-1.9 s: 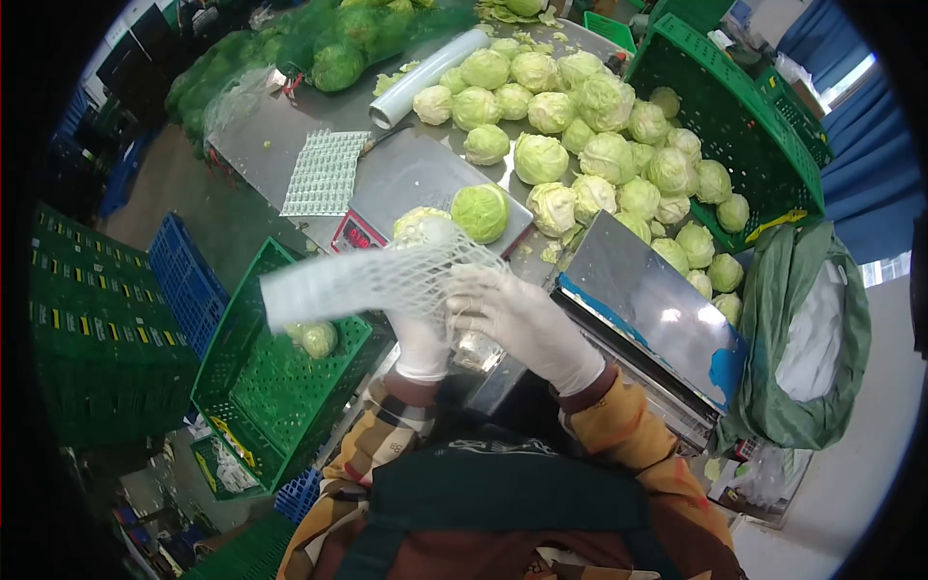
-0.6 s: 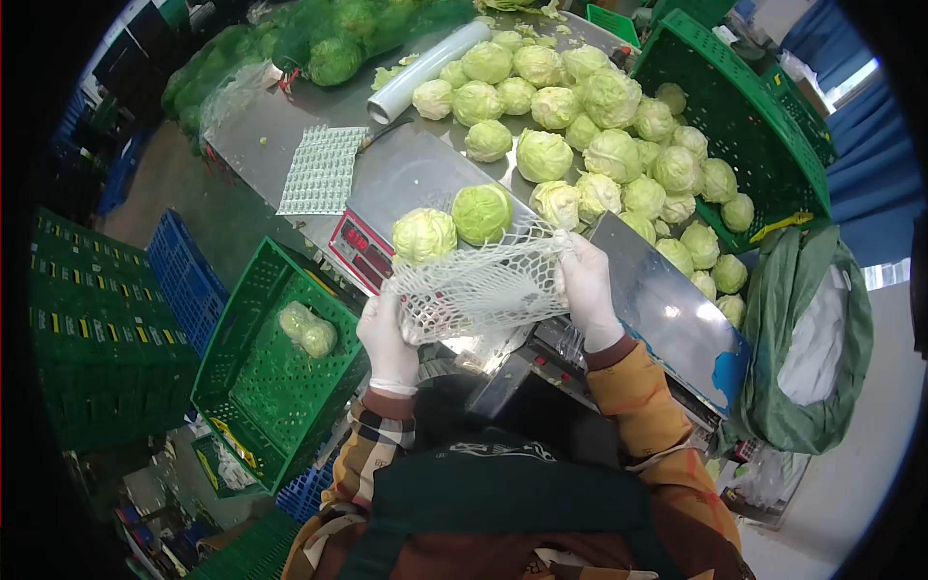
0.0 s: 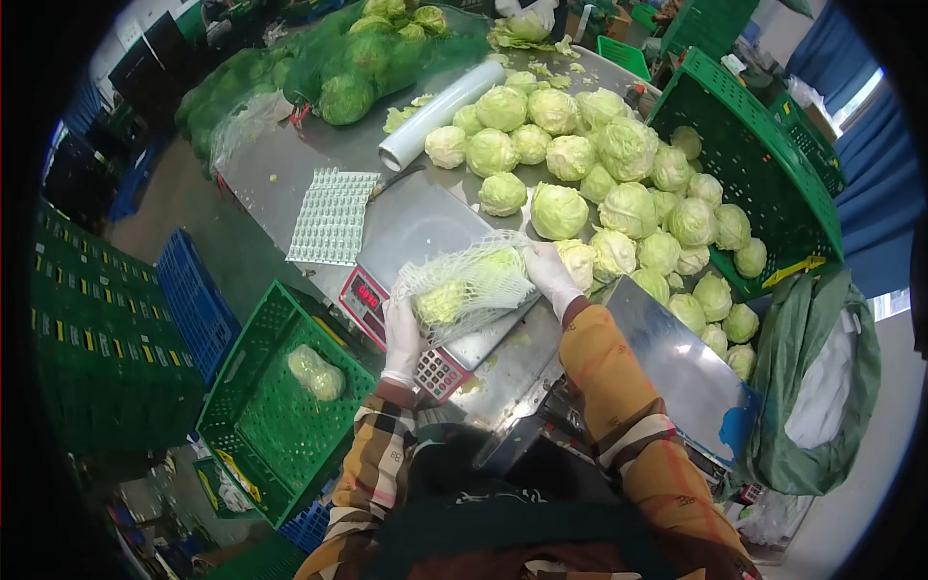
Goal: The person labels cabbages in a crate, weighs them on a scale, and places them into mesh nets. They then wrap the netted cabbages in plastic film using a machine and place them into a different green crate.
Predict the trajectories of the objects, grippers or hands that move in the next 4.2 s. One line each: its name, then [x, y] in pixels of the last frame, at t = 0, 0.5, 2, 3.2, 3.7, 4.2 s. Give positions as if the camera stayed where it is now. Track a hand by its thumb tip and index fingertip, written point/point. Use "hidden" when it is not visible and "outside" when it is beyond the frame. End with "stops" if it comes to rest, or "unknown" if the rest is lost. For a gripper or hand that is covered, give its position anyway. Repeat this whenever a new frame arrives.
pale green cabbage: [439, 299] [425, 372] [686, 539] [717, 423] [699, 410] [697, 404]
green cabbage: [499, 274] [514, 358] [714, 532] [739, 417] [722, 419] [720, 418]
white foam mesh net: [467, 283] [474, 353] [670, 523] [713, 411] [700, 406] [700, 404]
left hand: [402, 290]/[415, 278] [409, 336]/[456, 331] [695, 475]/[686, 479] [686, 461]/[724, 406] [715, 379]/[711, 377] [704, 399]/[710, 371]
right hand: [520, 247]/[512, 248] [517, 307]/[492, 313] [720, 548]/[712, 500] [733, 414]/[735, 410] [731, 398]/[737, 387] [732, 400]/[730, 383]

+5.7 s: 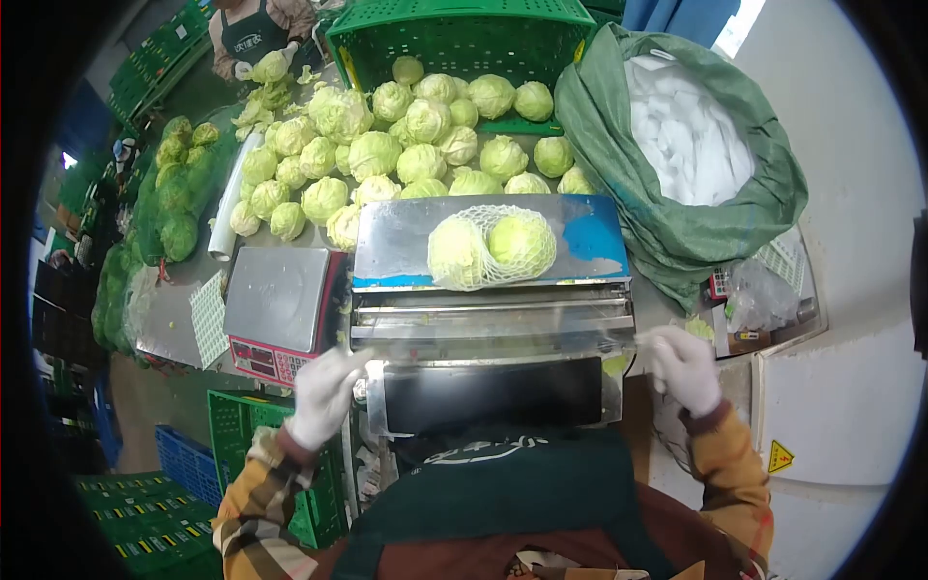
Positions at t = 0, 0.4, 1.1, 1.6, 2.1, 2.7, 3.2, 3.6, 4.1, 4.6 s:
pale green cabbage: [457, 252] [457, 252] [450, 291] [453, 422] [450, 409] [394, 437] [372, 506] [370, 499] [242, 437] [255, 413]
green cabbage: [521, 244] [521, 244] [529, 283] [518, 415] [514, 402] [445, 425] [435, 494] [418, 460] [262, 449] [272, 413]
white foam mesh net: [490, 246] [490, 246] [490, 287] [486, 418] [483, 406] [420, 431] [402, 504] [391, 481] [251, 444] [260, 412]
clear plastic film sheet: [500, 345] [492, 192] [493, 293] [495, 408] [487, 404] [420, 427] [405, 505] [392, 479] [251, 444] [259, 412]
left hand: [360, 368]/[370, 352] [370, 140]/[386, 129] [439, 288]/[441, 271] [422, 404]/[445, 422] [367, 396]/[381, 409] [356, 387]/[361, 389] [385, 431]/[407, 444] [353, 444]/[392, 454] [242, 455]/[250, 435] [256, 405]/[249, 422]
right hand: [657, 336]/[645, 337] [612, 128]/[600, 124] [547, 279]/[541, 275] [558, 397]/[542, 419] [584, 385]/[576, 389] [436, 384]/[439, 384] [360, 510]/[323, 490] [339, 392]/[351, 442] [319, 366]/[322, 392] [313, 354]/[318, 377]

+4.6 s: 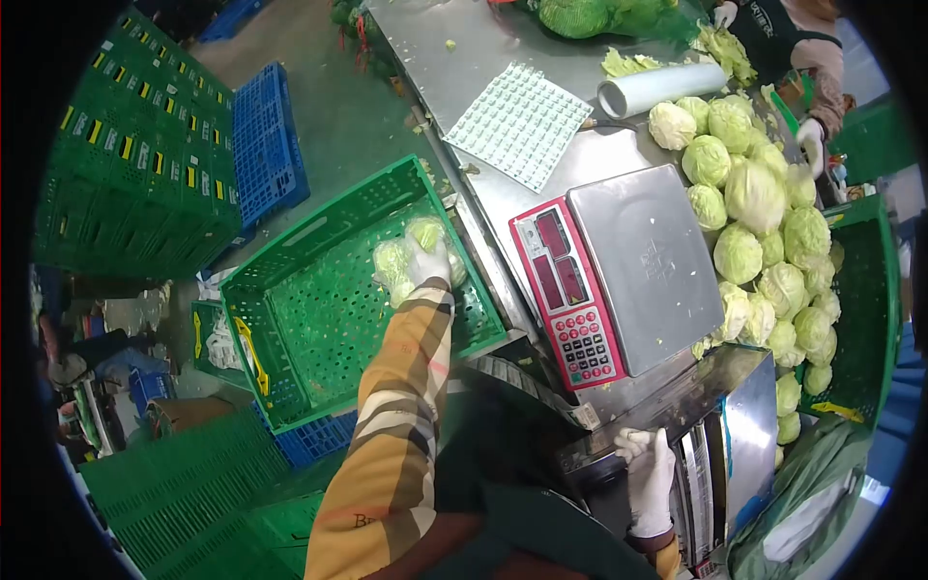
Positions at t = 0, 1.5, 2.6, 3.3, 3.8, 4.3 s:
large pale cabbage: hidden [742, 235] [770, 289] stops
small green cabbage: [835, 261] [835, 261] [835, 261] [825, 248] [857, 276] [802, 256]
left hand: [443, 239]/[406, 233] [773, 256]/[758, 206] [816, 256]/[803, 231] [827, 265]/[826, 251] [860, 283]/[863, 257] [814, 271]/[810, 230]
right hand: [667, 430]/[636, 437] [733, 498]/[726, 488] [791, 479]/[787, 474] [824, 398]/[822, 401] [820, 404]/[821, 402] [826, 304]/[836, 297]

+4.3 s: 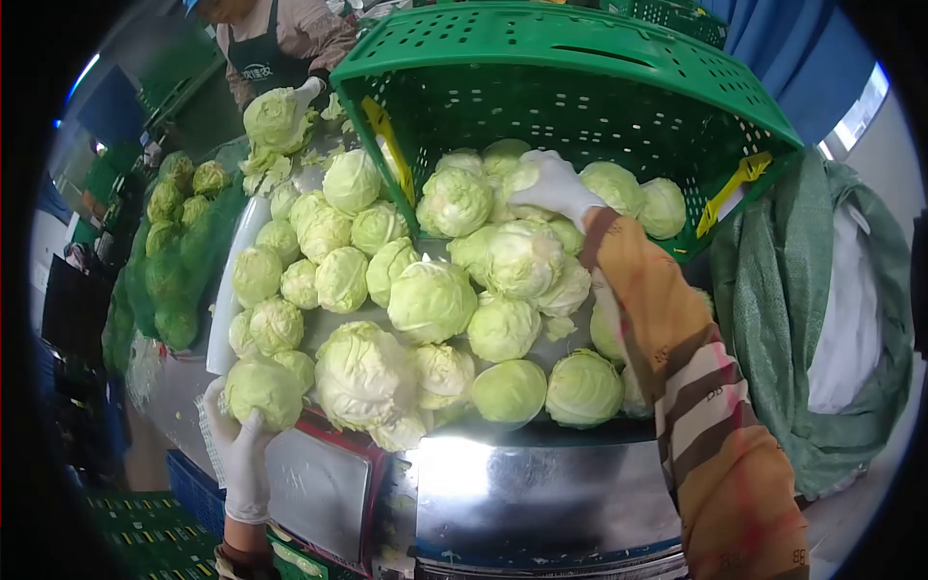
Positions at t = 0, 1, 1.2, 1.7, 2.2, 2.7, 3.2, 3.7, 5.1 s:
small green cabbage: [264, 393] [267, 509] stops
pale leafy cabbage: [525, 188] [301, 490] [301, 495] [283, 470] stops
left hand: [256, 412]/[231, 376] [256, 514]/[251, 511] [248, 527]/[240, 512] outside/[260, 569] outside outside outside outside outside
right hand: [510, 200]/[526, 156] [295, 525]/[258, 477] [289, 534]/[263, 472] [838, 393]/[842, 383] [854, 348]/[856, 337] [804, 333]/[809, 322] [799, 344]/[800, 332] unknown

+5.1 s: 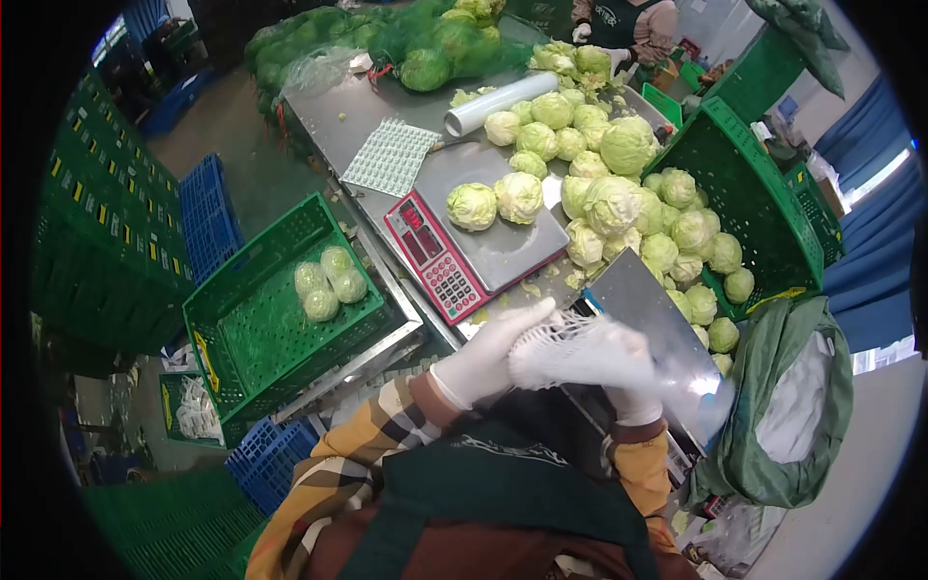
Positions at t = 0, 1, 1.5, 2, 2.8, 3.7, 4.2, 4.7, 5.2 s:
small green cabbage: [471, 206] [471, 206] [471, 206] [471, 214] [517, 406] [620, 479] [686, 356] [678, 347] [678, 347]
pale leafy cabbage: [518, 197] [518, 197] [518, 197] [519, 204] [605, 439] [663, 501] [699, 389] stops
white foam mesh net: [587, 357] [515, 342] [546, 299] [501, 206] [562, 413] [643, 483] [690, 366] stops
left hand: [545, 305]/[570, 320] [428, 283]/[473, 278] [483, 314]/[494, 317] [448, 191]/[446, 190] [521, 342]/[560, 356] [648, 457]/[644, 437] [706, 325]/[694, 336] [671, 326]/[674, 301] [589, 333]/[619, 348]
right hand: [595, 344]/[584, 348] [551, 338]/[518, 337] [621, 255]/[605, 251] [551, 180]/[549, 189] [641, 422]/[585, 394] [702, 486]/[689, 458] [716, 392]/[724, 363] [714, 416]/[730, 395] [687, 458]/[681, 436]

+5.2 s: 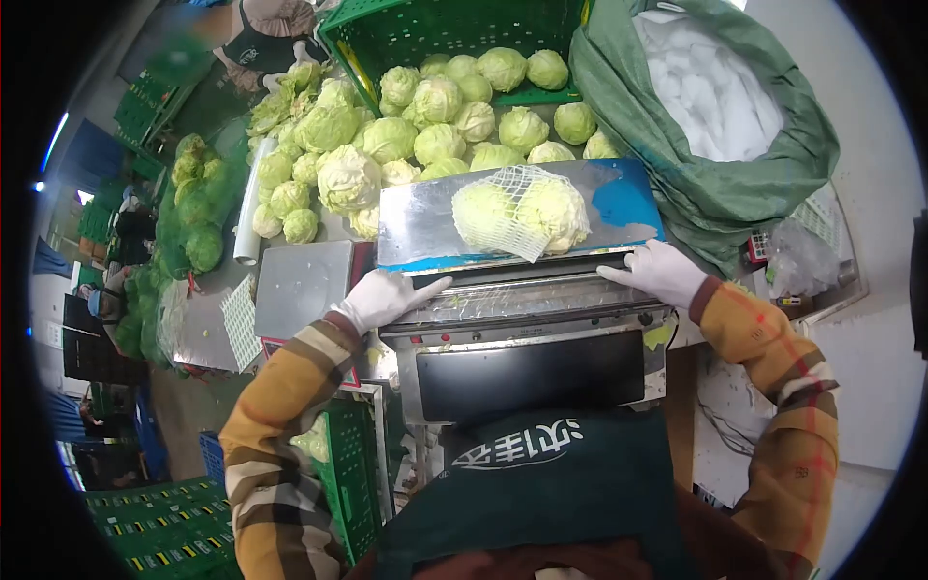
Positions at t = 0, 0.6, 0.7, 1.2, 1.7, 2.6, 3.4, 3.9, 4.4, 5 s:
small green cabbage: [483, 213] [483, 213] [483, 213] [483, 213] [482, 223] [489, 408] [429, 419] [422, 442] [411, 495] [323, 429]
pale leafy cabbage: [551, 213] [551, 213] [551, 213] [551, 213] [553, 213] [553, 399] [489, 406] [488, 437] [470, 483] [357, 464]
white foam mesh net: [515, 212] [515, 212] [515, 212] [515, 212] [518, 216] [521, 404] [459, 414] [452, 442] [431, 494] [335, 450]
clear plastic film sheet: [519, 297] [541, 226] [550, 203] [522, 167] [521, 218] [528, 401] [468, 408] [450, 439] [431, 494] [334, 450]
left hand: [404, 298]/[440, 277] [326, 237]/[363, 219] [332, 205]/[372, 195] [424, 162]/[429, 136] [481, 249]/[456, 183] [453, 438]/[455, 431] [349, 402]/[358, 411] [405, 373]/[412, 375] [403, 432]/[434, 427] [316, 461]/[339, 436]
right hand: [640, 274]/[604, 265] [742, 190]/[717, 191] [735, 174]/[709, 176] [633, 135]/[622, 113] [568, 245]/[556, 179] [604, 418]/[598, 408] [571, 355]/[573, 356] [451, 390]/[458, 392] [417, 515]/[357, 479] [311, 414]/[311, 403]

